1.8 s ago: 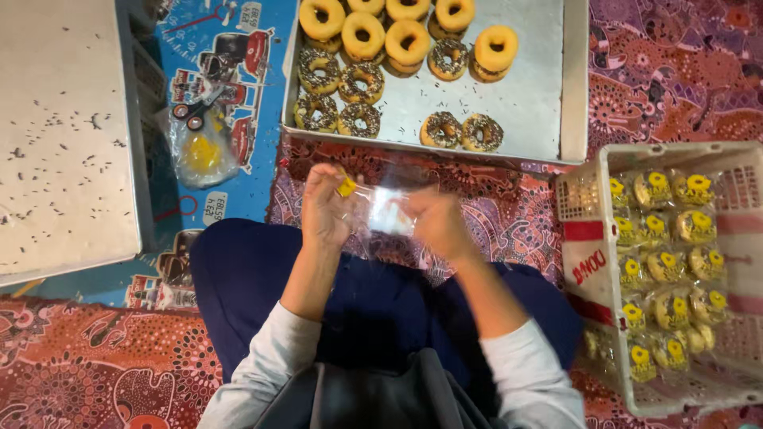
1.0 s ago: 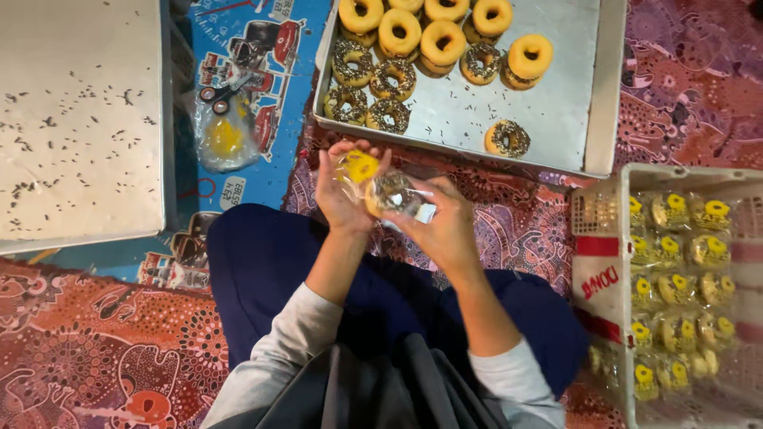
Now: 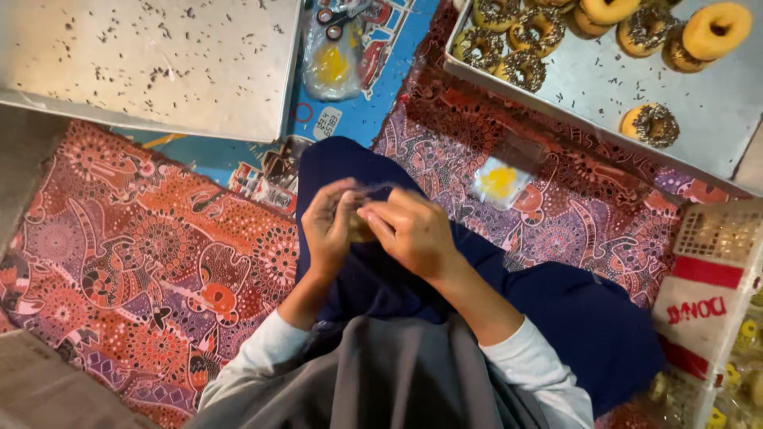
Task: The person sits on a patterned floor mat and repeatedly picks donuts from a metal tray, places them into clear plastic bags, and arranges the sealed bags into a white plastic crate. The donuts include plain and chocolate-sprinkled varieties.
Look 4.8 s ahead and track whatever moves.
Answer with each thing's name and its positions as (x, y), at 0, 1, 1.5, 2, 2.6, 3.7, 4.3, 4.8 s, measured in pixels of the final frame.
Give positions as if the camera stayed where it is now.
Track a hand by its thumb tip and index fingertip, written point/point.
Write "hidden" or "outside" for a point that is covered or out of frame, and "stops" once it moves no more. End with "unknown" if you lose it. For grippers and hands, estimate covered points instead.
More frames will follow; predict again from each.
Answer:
chocolate-sprinkled donut: (361, 222) (370, 221) (391, 192) (470, 208) (534, 221) stops
chocolate-sprinkled donut: (650, 125) (650, 125) (650, 125) (650, 125) (650, 125) (650, 125) (515, 115) (471, 119)
clear plastic bag with yellow logo: (364, 212) (373, 208) (385, 192) (464, 207) (535, 221) stops
clear plastic bag with yellow logo: hidden hidden hidden (501, 173) (527, 155) (453, 108) (439, 88) (445, 103)
left hand: (345, 190)/(354, 184) (341, 187)/(356, 189) (373, 201)/(371, 210) (500, 153)/(511, 135) (512, 136)/(517, 96) (430, 71)/(437, 70) (399, 55)/(433, 52) (467, 182)/(446, 130)
right hand: (366, 209)/(365, 204) (395, 196)/(377, 190) (410, 195)/(416, 195) (542, 196)/(552, 186) (539, 158)/(550, 142) (579, 84)/(656, 22) (494, 139)/(508, 110) (453, 148)/(472, 100)

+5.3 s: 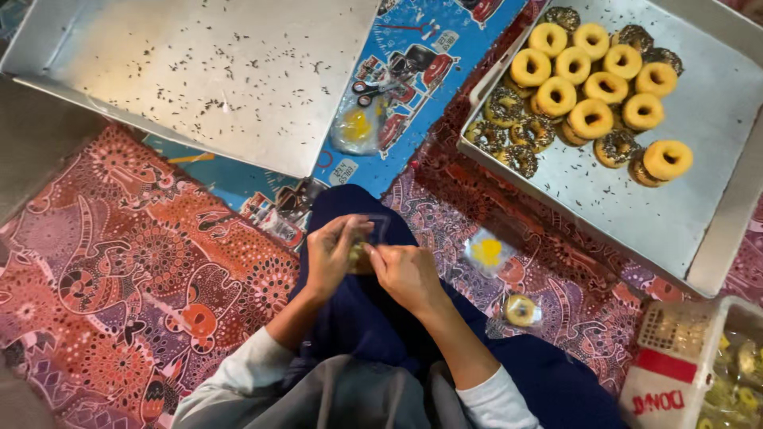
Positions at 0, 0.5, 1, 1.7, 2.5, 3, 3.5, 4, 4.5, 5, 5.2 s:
chocolate-sprinkled donut: (520, 310) (520, 310) (520, 310) (520, 310) (520, 310) (536, 324) (555, 342) (580, 363) outside hidden hidden
chocolate-sprinkled donut: (358, 254) (379, 254) (379, 264) (386, 290) (383, 238) (526, 303) (528, 320) (612, 368) outside outside outside
clear plastic bag with yellow logo: (521, 311) (521, 311) (521, 311) (521, 311) (521, 311) (538, 326) (558, 343) (584, 365) outside hidden hidden
clear plastic bag with yellow logo: (364, 242) (385, 244) (383, 253) (388, 279) (380, 237) (527, 305) (528, 323) (612, 368) outside outside outside
left hand: (352, 222)/(362, 220) (368, 238)/(375, 231) (355, 229)/(369, 233) (376, 257)/(376, 246) (354, 244)/(353, 248) (486, 284)/(480, 277) (518, 314)/(519, 306) (578, 376)/(607, 342) outside/(643, 409) outside outside
right hand: (368, 244)/(375, 248) (412, 224)/(411, 203) (402, 247)/(385, 239) (410, 256)/(397, 253) (406, 256)/(405, 259) (524, 296)/(525, 292) (558, 300)/(552, 310) (610, 360)/(597, 335) outside outside outside

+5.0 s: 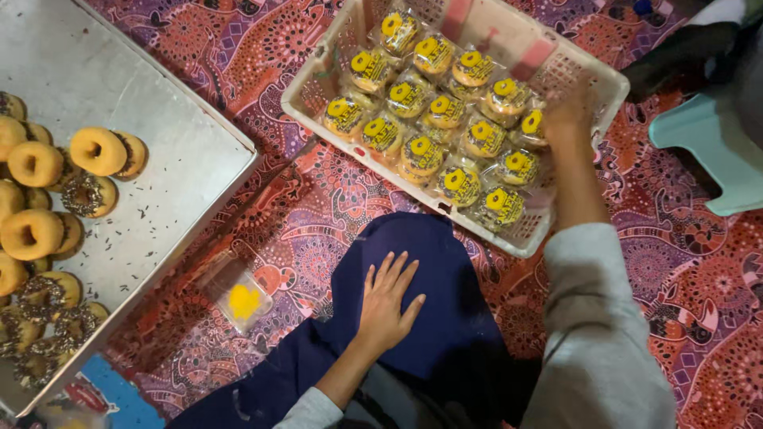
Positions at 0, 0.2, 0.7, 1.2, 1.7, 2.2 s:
right hand: (547, 97)/(577, 80) (535, 105)/(544, 91) (465, 107)/(466, 103) (415, 103)/(411, 97) (389, 153)/(388, 133) (356, 252)/(350, 237)

